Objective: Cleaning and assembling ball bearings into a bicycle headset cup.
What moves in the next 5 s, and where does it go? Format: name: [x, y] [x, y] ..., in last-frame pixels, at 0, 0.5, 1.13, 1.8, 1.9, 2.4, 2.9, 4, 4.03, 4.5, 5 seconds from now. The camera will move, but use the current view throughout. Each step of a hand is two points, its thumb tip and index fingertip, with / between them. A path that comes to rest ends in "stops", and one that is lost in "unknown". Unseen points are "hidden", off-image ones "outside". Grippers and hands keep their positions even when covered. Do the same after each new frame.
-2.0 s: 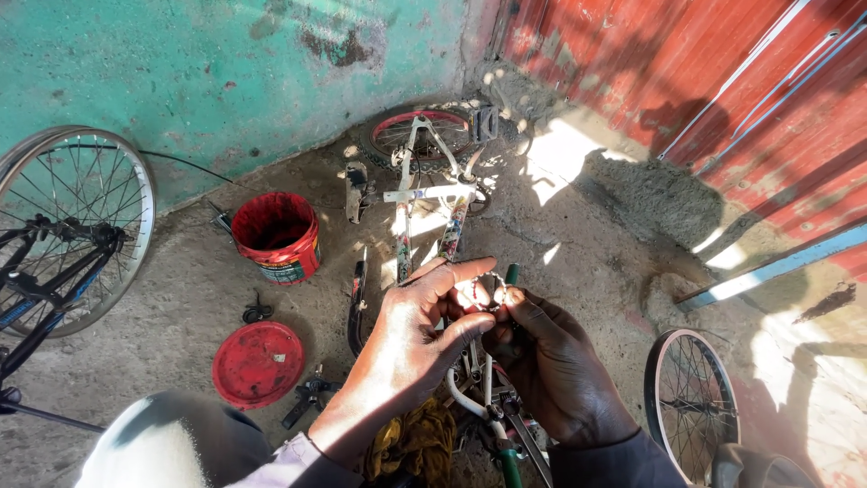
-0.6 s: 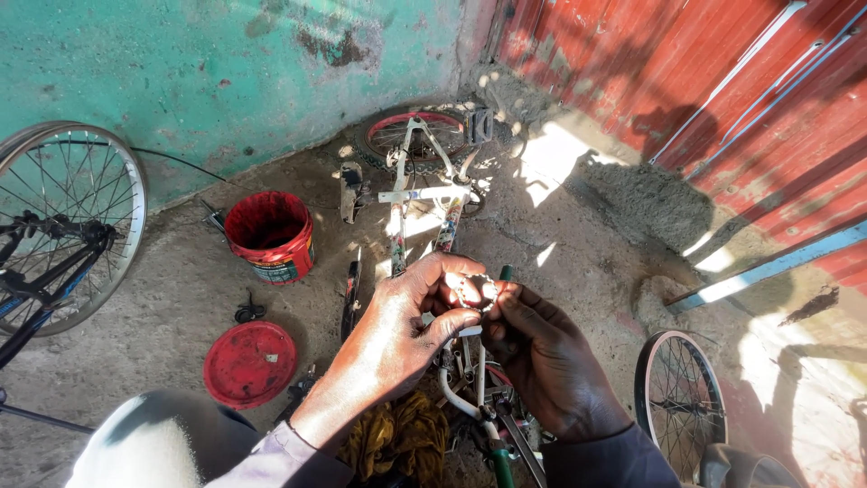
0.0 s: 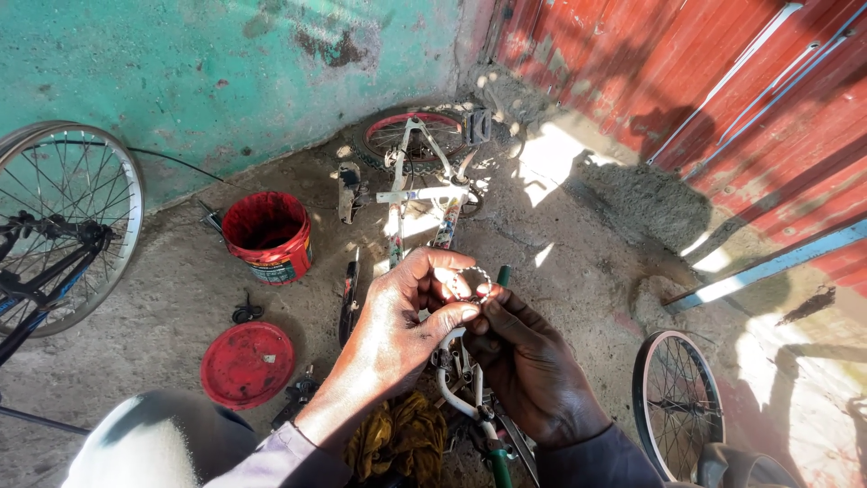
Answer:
left hand: [473, 313]/[470, 271] [476, 312]/[474, 270] [475, 312]/[468, 272] [476, 313]/[465, 276] [478, 313]/[464, 275] [477, 313]/[468, 272] [474, 315]/[475, 267] [459, 287]/[466, 288] [459, 288]/[466, 289] [459, 289]/[464, 291] [467, 296]/[471, 300]
right hand: [497, 306]/[487, 299] [500, 303]/[482, 299] [498, 310]/[480, 294] [500, 311]/[484, 301] [499, 312]/[481, 299] [500, 311]/[482, 298] [506, 300]/[486, 295] [511, 304]/[504, 293] [513, 302]/[501, 291] [500, 302]/[485, 293] [505, 300]/[490, 297]

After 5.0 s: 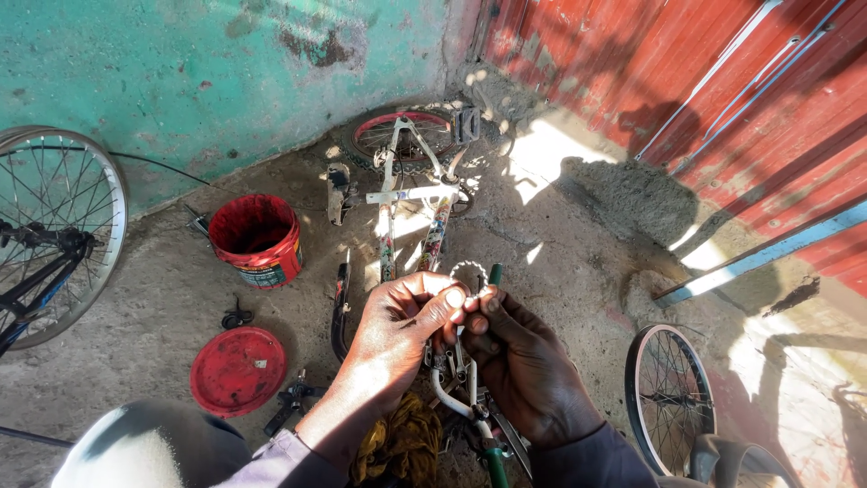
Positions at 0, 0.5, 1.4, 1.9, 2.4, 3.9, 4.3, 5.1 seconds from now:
metal ball bearing retainer ring: [467, 279] [430, 255] [432, 262] [450, 271] [452, 270] [474, 286] stops
left hand: [458, 298]/[462, 303] [420, 266]/[426, 277] [423, 274]/[429, 284] [441, 285]/[444, 285] [440, 288]/[444, 285] [458, 304]/[466, 304] stops
right hand: [497, 301]/[482, 298] [513, 312]/[522, 293] [531, 303]/[524, 297] [461, 339]/[451, 330] [471, 329]/[465, 320] [499, 304]/[476, 313] [495, 308]/[477, 303] [504, 306]/[481, 301]

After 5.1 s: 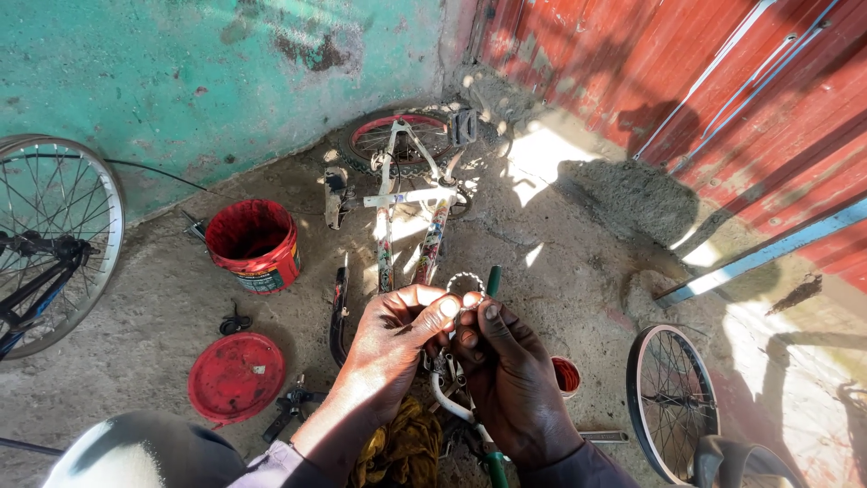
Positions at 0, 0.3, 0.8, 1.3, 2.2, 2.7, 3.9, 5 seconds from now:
metal ball bearing retainer ring: [465, 290] [464, 299] [455, 318] [460, 321] [451, 319] stops
left hand: [451, 309]/[455, 314] [441, 296]/[448, 332] [453, 313]/[467, 303] [458, 315]/[465, 305] [451, 313]/[451, 304] [453, 315]/[454, 305] stops
right hand: [494, 310]/[470, 305] [493, 310]/[469, 310] [482, 317]/[467, 323] [487, 314]/[467, 317] [481, 322]/[463, 305] [469, 326]/[457, 318] [465, 326]/[452, 328] [475, 328]/[465, 313]

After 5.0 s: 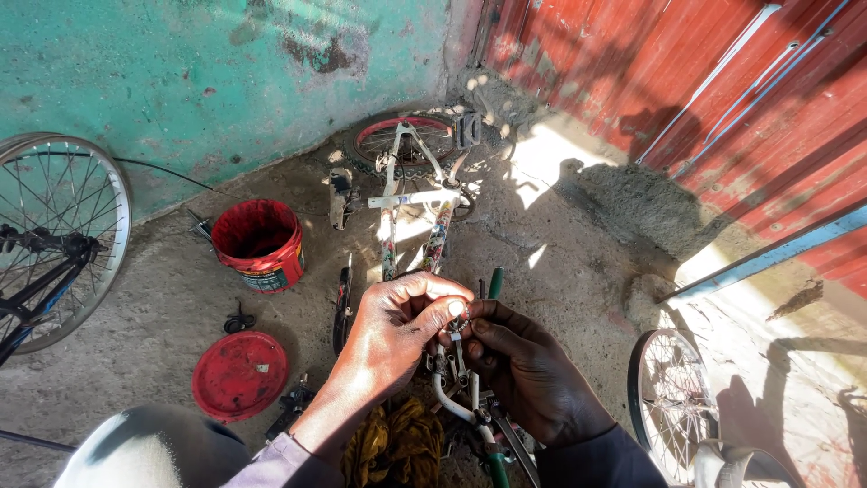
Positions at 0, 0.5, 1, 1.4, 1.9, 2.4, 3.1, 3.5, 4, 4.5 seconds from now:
right hand: [481, 328]/[471, 313] [480, 319]/[459, 323] [485, 319]/[472, 326] [482, 321]/[467, 322] [492, 317]/[474, 320] [489, 316]/[475, 317] [497, 307]/[479, 302] [484, 315]/[470, 308] stops

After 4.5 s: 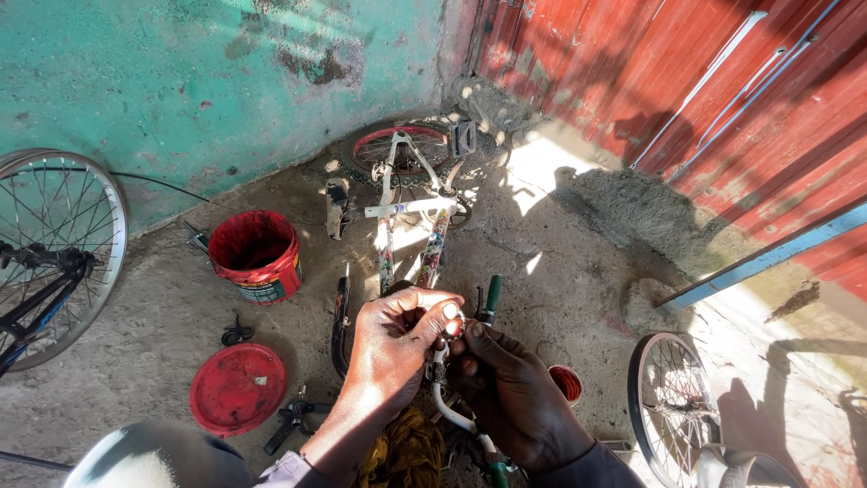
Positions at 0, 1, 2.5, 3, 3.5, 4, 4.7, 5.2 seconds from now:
metal ball bearing retainer ring: [452, 325] [459, 320] [457, 335] [459, 330] [454, 336] [433, 295] [428, 274] [433, 283]
left hand: [454, 310]/[461, 308] [457, 306]/[465, 306] [461, 316]/[461, 332] [442, 296]/[467, 322] [453, 316]/[453, 331] [429, 286]/[434, 291] [415, 262]/[420, 263] [419, 273]/[424, 276]
right hand: [478, 330]/[460, 334] [482, 329]/[470, 337] [480, 326]/[461, 330] [485, 323]/[462, 332] [485, 323]/[467, 336] [490, 329]/[479, 318] [485, 313]/[463, 301] [491, 297]/[477, 282]

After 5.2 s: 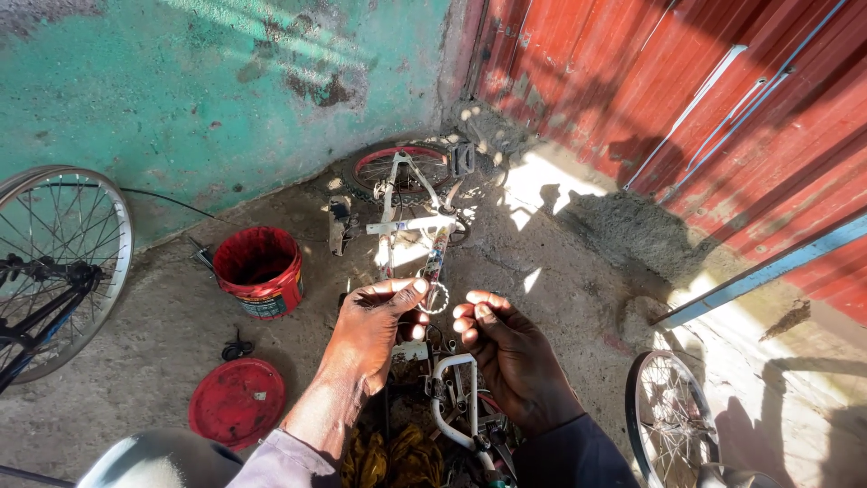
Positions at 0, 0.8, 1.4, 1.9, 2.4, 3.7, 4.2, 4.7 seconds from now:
metal ball bearing retainer ring: [432, 297] [444, 315] [440, 326] [438, 333] [439, 332] [443, 329] stops
left hand: [419, 287]/[424, 290] [434, 301]/[438, 305] [439, 310]/[445, 312] [437, 318]/[445, 318] [439, 320]/[448, 315] [441, 314]/[450, 311] [439, 312]/[443, 307] [441, 309]/[444, 304]
right hand: [489, 311]/[475, 297] [478, 308]/[469, 296] [467, 331]/[451, 318] [469, 332]/[458, 331] [470, 337]/[460, 330] [473, 332]/[460, 328] [522, 316]/[519, 300] [514, 301]/[505, 297]

